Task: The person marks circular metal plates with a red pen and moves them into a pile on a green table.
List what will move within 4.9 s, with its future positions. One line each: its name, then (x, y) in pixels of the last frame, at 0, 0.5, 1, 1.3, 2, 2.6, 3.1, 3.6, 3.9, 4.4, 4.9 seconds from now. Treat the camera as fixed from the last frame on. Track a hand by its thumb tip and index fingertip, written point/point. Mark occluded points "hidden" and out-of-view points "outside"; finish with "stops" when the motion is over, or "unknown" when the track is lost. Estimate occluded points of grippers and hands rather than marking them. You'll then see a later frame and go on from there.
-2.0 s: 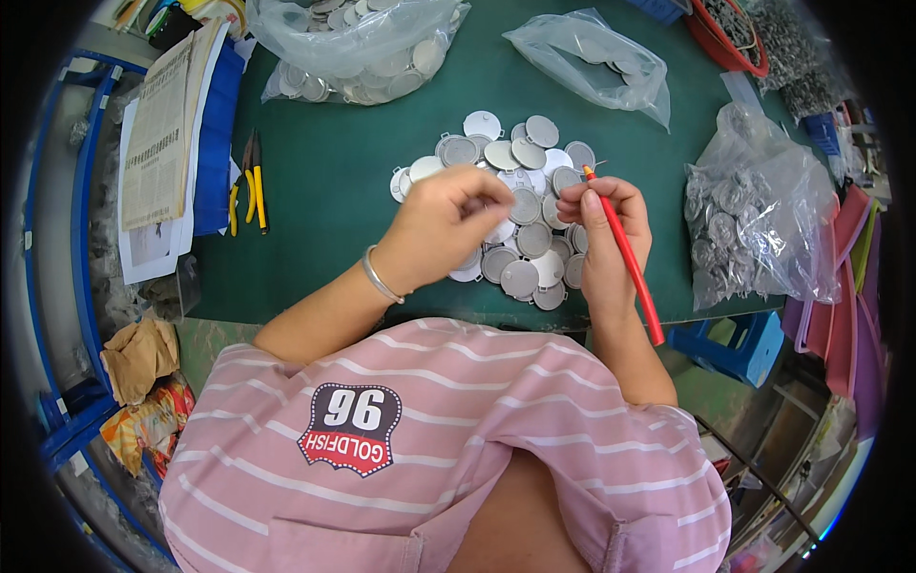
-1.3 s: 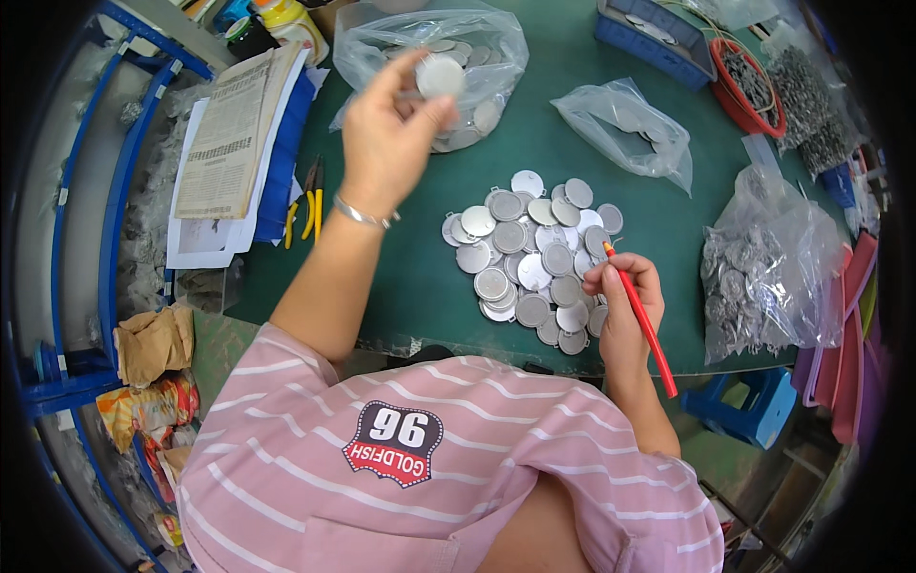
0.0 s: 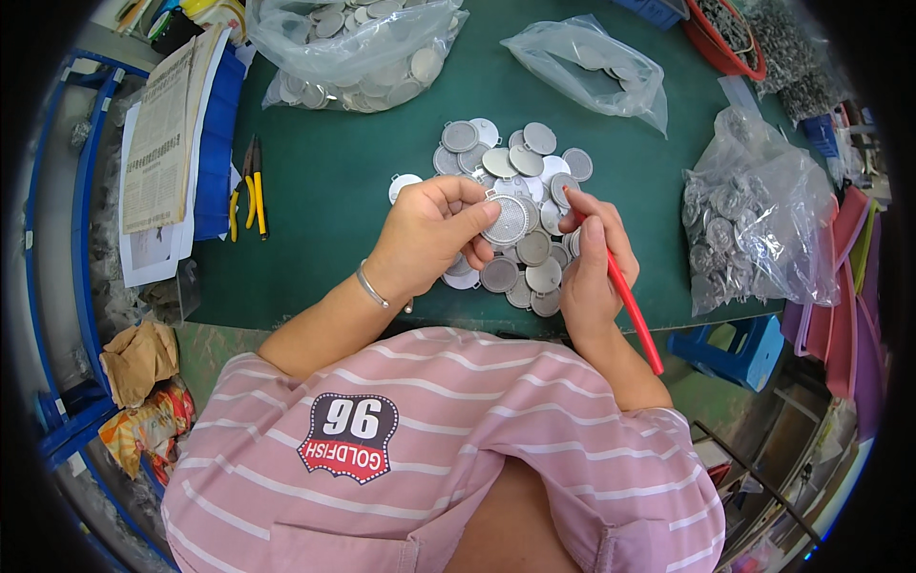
red pen: (625, 291) (612, 308) (609, 300) (604, 311) (598, 313) (598, 316) (591, 311) (577, 317) (565, 314) (603, 265) (615, 268)
round metal plate: (502, 219) (502, 219) (502, 223) (502, 221) (501, 212) (500, 212) (495, 216) (502, 218) (501, 219) (519, 217) (454, 115)
left hand: (495, 205)/(496, 206) (493, 203)/(495, 208) (494, 207)/(493, 209) (494, 206)/(493, 206) (491, 196)/(488, 200) (492, 196)/(485, 201) (488, 199)/(481, 206) (492, 202)/(484, 211) (492, 203)/(483, 214) (499, 204)/(494, 214) (385, 74)/(395, 62)
right hand: (582, 218)/(573, 196) (565, 257)/(570, 262) (550, 253)/(557, 259) (552, 261)/(560, 268) (541, 263)/(549, 265) (539, 264)/(545, 255) (528, 257)/(536, 260) (512, 264)/(526, 265) (502, 268)/(512, 265) (549, 213)/(553, 204) (572, 213)/(572, 204)

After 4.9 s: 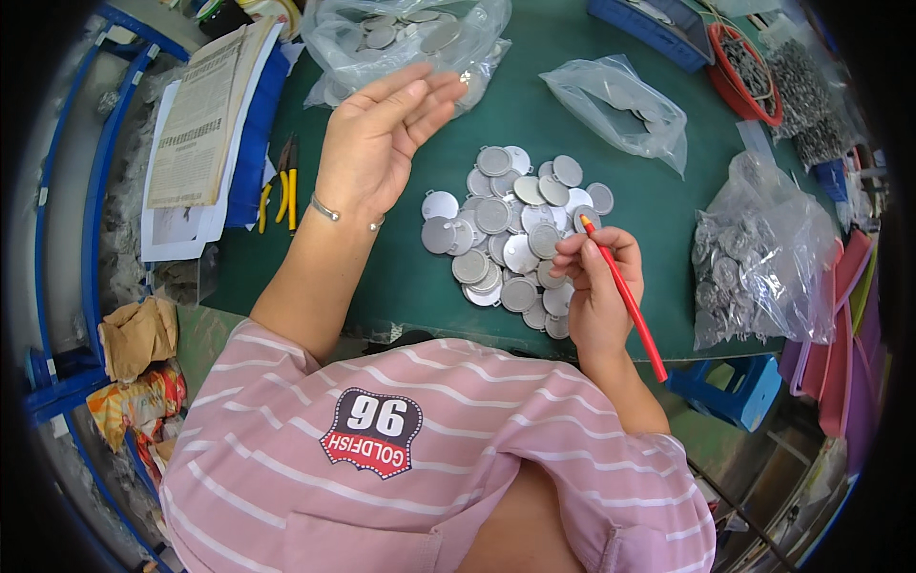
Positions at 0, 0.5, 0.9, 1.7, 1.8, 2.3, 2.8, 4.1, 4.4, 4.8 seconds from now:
red pen: (627, 297) (616, 292) (613, 267) (619, 283) (620, 286) (629, 282) (629, 282) (633, 309) stops
round metal plate: (494, 142) (442, 56) (442, 56) hidden hidden hidden hidden hidden hidden hidden
round metal plate: (439, 206) (442, 212) (548, 249) (555, 253) (557, 256) (565, 233) (556, 228) (530, 228) stops
left hand: (435, 95)/(444, 85) (439, 209)/(430, 188) (521, 199)/(529, 180) (442, 87)/(441, 54) (436, 76)/(433, 50) (552, 355)/(564, 312) outside/(537, 572) (519, 218)/(518, 211) stops
right hand: (592, 243)/(592, 234) (576, 242)/(576, 234) (555, 239)/(562, 227) (568, 245)/(578, 234) (570, 247)/(579, 236) (590, 237)/(596, 228) (586, 236)/(591, 225) (602, 245)/(594, 225) (597, 263)/(599, 267) (591, 264)/(592, 269)

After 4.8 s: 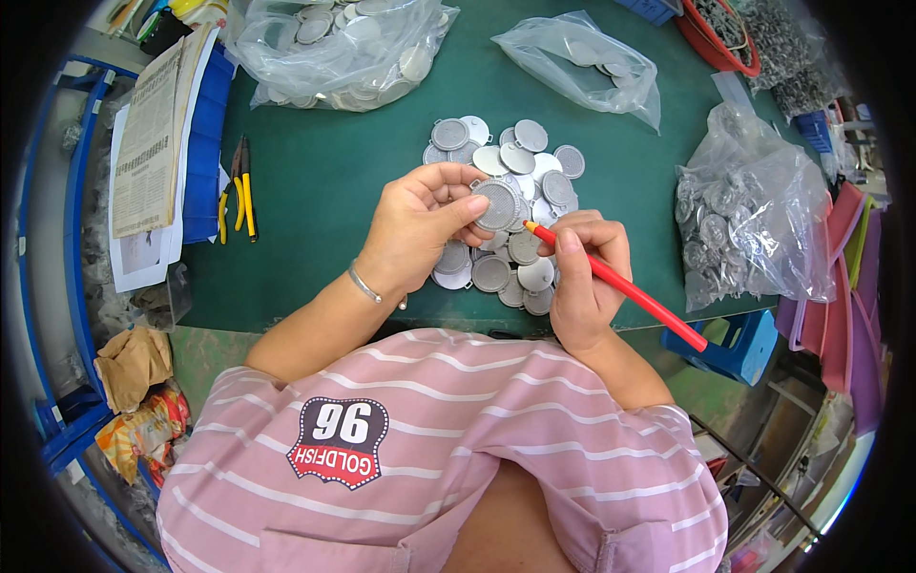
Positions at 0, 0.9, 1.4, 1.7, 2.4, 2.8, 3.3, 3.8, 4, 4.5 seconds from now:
red pen: (617, 282) (625, 276) (624, 268) (618, 282) (614, 287) (601, 298) stops
round metal plate: (494, 205) (495, 218) (497, 209) (494, 208) (494, 210) (498, 211) (498, 210) (497, 214) (496, 216) (495, 224)
left hand: (482, 197)/(483, 180) (485, 208)/(493, 189) (482, 196)/(485, 187) (478, 196)/(475, 184) (478, 199)/(479, 188) (480, 203)/(486, 200) (480, 200)/(483, 200) (478, 205)/(491, 211) stops
right hand: (564, 234)/(567, 239) (581, 236)/(583, 239) (575, 229)/(576, 232) (570, 238)/(573, 241) (562, 237)/(567, 239) (544, 253)/(553, 254) (533, 247)/(544, 248) (540, 256)/(556, 253) (536, 256)/(551, 254) (543, 247)/(556, 247)

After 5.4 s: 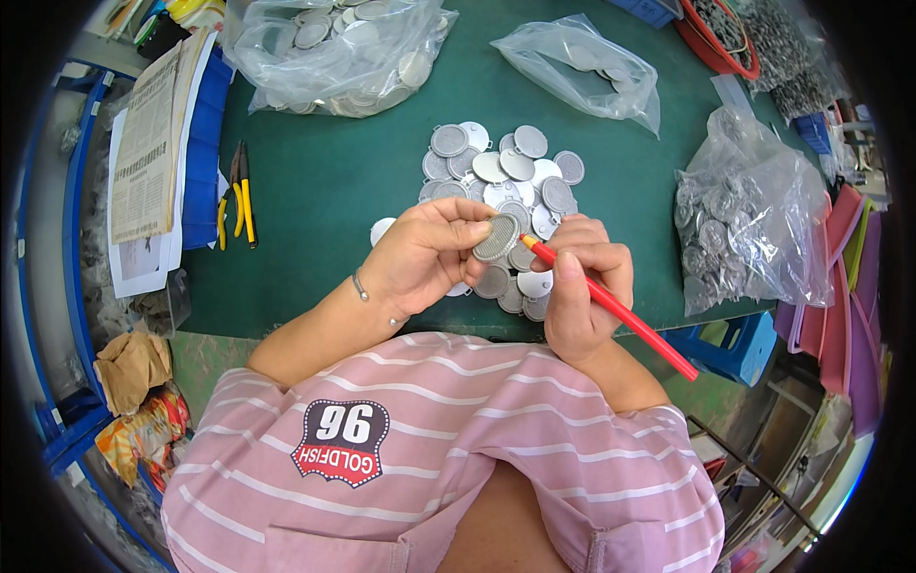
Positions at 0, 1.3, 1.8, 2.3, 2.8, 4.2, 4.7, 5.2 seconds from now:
red pen: (611, 304) (611, 263) (595, 265) (586, 285) (612, 294) (587, 307) (576, 315) (586, 319)
round metal plate: (495, 236) (331, 9) hidden hidden hidden hidden hidden hidden
round metal plate: (385, 232) (385, 232) (384, 201) (494, 220) (485, 215) stops
left hand: (478, 222)/(492, 216) (397, 141)/(397, 130) (385, 200)/(387, 180) (490, 213)/(488, 206) (481, 205)/(482, 201) (479, 205)/(487, 209) (487, 209)/(489, 213) (484, 202)/(486, 202)
right hand: (558, 256)/(567, 257) (571, 213)/(554, 196) (545, 218)/(534, 204) (545, 219)/(539, 189) (567, 247)/(569, 246) (531, 258)/(537, 258) (516, 261)/(524, 261) (534, 267)/(543, 264)

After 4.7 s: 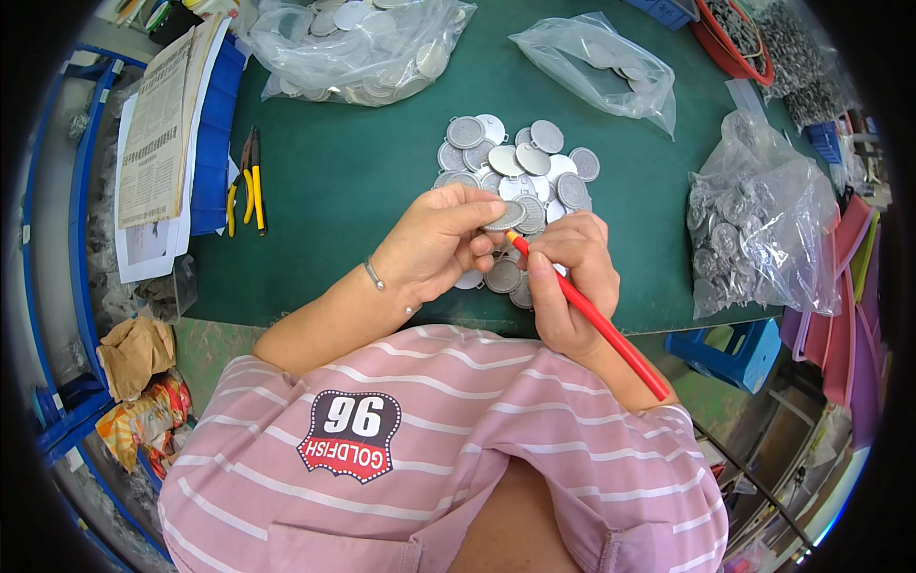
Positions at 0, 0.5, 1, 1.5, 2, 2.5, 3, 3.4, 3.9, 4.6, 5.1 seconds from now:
red pen: (590, 312) (601, 317) (598, 317) (592, 310) (585, 285) (619, 267) (613, 265) (592, 256) (585, 272) (615, 300) (610, 300)
round metal plate: (501, 215) (503, 214) (500, 215) (498, 210) (503, 210) (532, 214) hidden hidden hidden hidden hidden
round metal plate: (465, 132) (465, 132) (465, 132) (465, 132) (465, 132) (465, 132) (465, 133) (471, 154) (516, 196) (504, 193) (508, 199)
left hand: (504, 202)/(505, 206) (502, 195)/(502, 195) (499, 200)/(499, 196) (493, 196)/(494, 187) (500, 197)/(496, 181) (507, 205)/(512, 214) (472, 140)/(463, 110) (481, 165)/(469, 141) (508, 194)/(501, 178) (503, 180)/(497, 178) (509, 187)/(500, 183)
right hand: (532, 255)/(540, 256) (550, 262)/(559, 259) (544, 262)/(553, 260) (537, 261)/(542, 260) (540, 245)/(575, 219) (580, 207)/(577, 196) (573, 211)/(571, 203) (550, 205)/(564, 186) (540, 216)/(550, 201) (555, 250)/(569, 254) (546, 245)/(559, 252)

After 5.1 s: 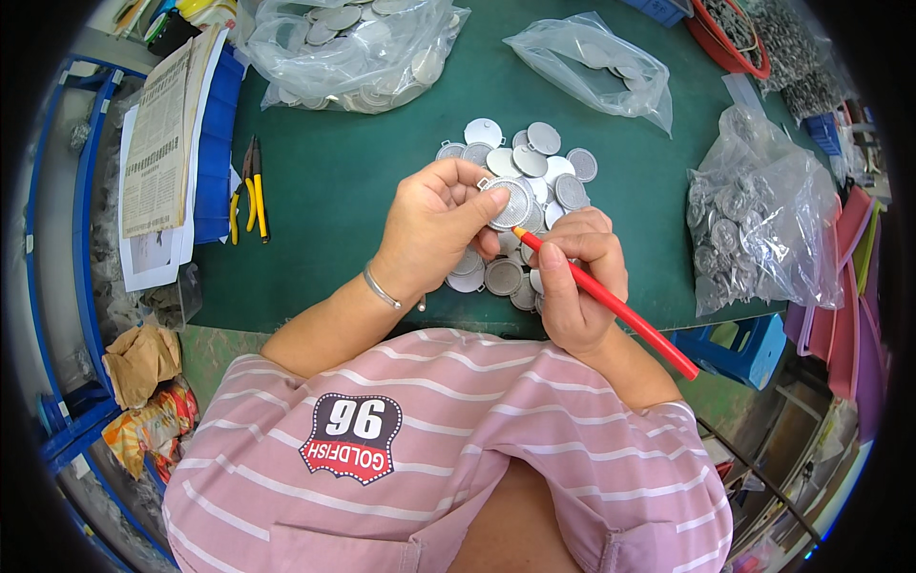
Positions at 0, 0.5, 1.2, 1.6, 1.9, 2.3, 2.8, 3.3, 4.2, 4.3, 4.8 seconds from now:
red pen: (608, 299) (610, 305) (613, 304) (619, 303) (620, 303) (614, 296) (586, 276) (622, 266) (611, 266) (614, 267) (591, 262)
round metal plate: (505, 202) (504, 202) (503, 205) (505, 210) (507, 211) (513, 223) (522, 207) (444, 33) hidden hidden hidden
round metal plate: (478, 156) (478, 156) (478, 156) (478, 156) (478, 156) (478, 156) (478, 156) (478, 156) (481, 157) (475, 147) (518, 199)
left hand: (505, 190)/(497, 187) (498, 186)/(494, 192) (497, 188)/(502, 187) (499, 196)/(503, 188) (501, 198)/(504, 189) (507, 208)/(511, 197) (503, 196)/(510, 201) (395, 64)/(420, 57) (483, 162)/(477, 138) (480, 145)/(471, 122) (497, 181)/(511, 181)
right hand: (543, 247)/(556, 253) (554, 252)/(568, 252) (554, 252)/(566, 254) (570, 252)/(581, 255) (572, 251)/(583, 254) (547, 247)/(556, 251) (543, 227)/(557, 214) (588, 204)/(583, 196) (570, 209)/(565, 200) (572, 208)/(569, 201) (551, 207)/(566, 194)

